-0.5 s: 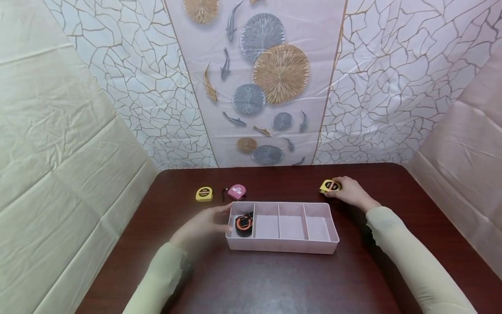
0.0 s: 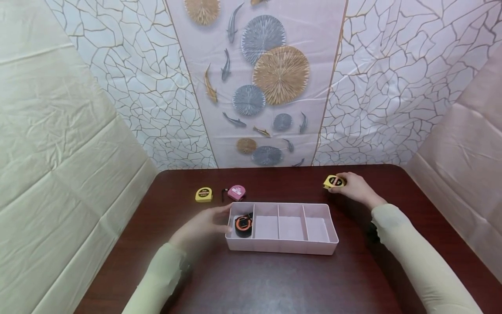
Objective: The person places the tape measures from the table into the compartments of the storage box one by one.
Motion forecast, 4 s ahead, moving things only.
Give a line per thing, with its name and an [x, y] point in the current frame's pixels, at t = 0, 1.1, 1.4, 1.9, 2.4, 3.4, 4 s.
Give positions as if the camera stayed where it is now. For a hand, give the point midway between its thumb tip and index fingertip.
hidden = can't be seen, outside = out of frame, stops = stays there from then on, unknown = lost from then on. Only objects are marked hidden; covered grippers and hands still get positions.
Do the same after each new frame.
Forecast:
yellow tape measure: [334, 182] [340, 168] [340, 164] [340, 155] [335, 153] [313, 155] [299, 156]
right hand: [336, 181] [340, 169] [340, 165] [340, 156] [336, 155] [316, 156] [301, 158]

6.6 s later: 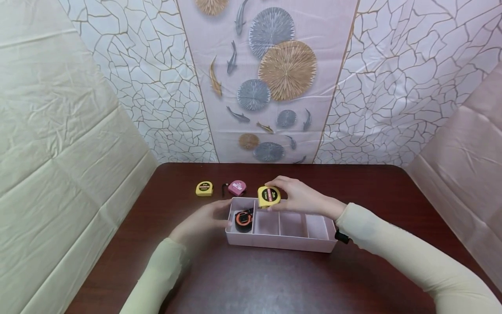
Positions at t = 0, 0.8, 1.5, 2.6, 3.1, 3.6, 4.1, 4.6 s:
yellow tape measure: [269, 196] [267, 206] [265, 211] [263, 214] [264, 214] [266, 221] stops
right hand: [272, 197] [271, 206] [267, 212] [265, 215] [267, 215] [269, 212] [272, 205] [280, 200]

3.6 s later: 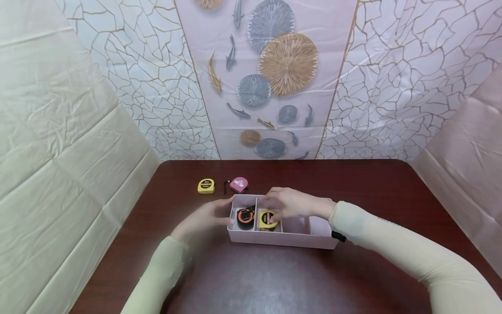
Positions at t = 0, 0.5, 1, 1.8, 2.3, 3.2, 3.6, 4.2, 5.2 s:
right hand: [271, 210] [273, 202] [281, 198] [298, 191] [306, 188] [324, 181] [327, 181] [330, 187] [329, 197]

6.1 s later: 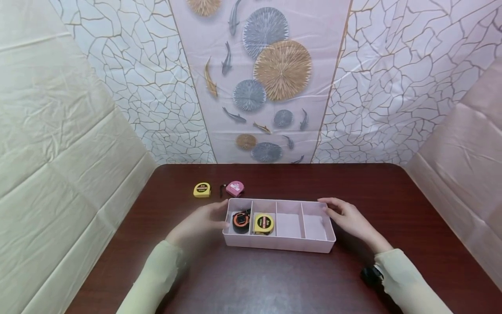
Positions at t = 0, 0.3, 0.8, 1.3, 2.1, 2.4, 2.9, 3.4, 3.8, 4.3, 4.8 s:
left hand: [236, 211] [237, 205] [231, 182] [210, 160] [207, 146] [207, 147] [209, 159] [210, 170] [210, 176] [214, 185] [212, 187]

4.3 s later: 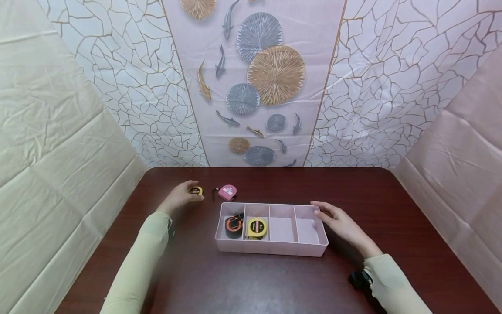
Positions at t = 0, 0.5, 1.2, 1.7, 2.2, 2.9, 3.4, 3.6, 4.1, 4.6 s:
yellow tape measure: [195, 193] [195, 193] [195, 194] [196, 194] [193, 186] [184, 163] [178, 144] [180, 141] [203, 135] [235, 127]
left hand: [206, 189] [204, 190] [204, 193] [204, 193] [201, 188] [194, 164] [188, 146] [191, 141] [213, 136] [244, 130]

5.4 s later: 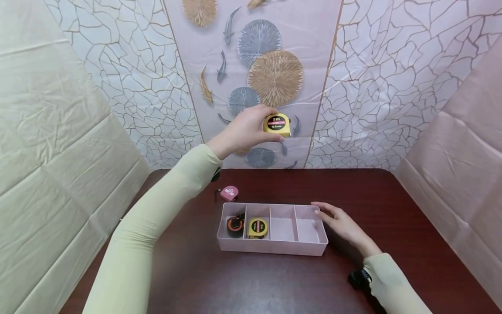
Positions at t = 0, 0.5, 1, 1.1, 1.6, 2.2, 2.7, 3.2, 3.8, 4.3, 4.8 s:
yellow tape measure: [277, 125] [288, 153] [289, 172] [288, 176] [288, 193] [285, 208] [286, 212] [287, 215] [286, 218] [286, 219] [283, 229]
left hand: [286, 128] [296, 156] [298, 173] [298, 177] [296, 196] [293, 210] [294, 214] stops

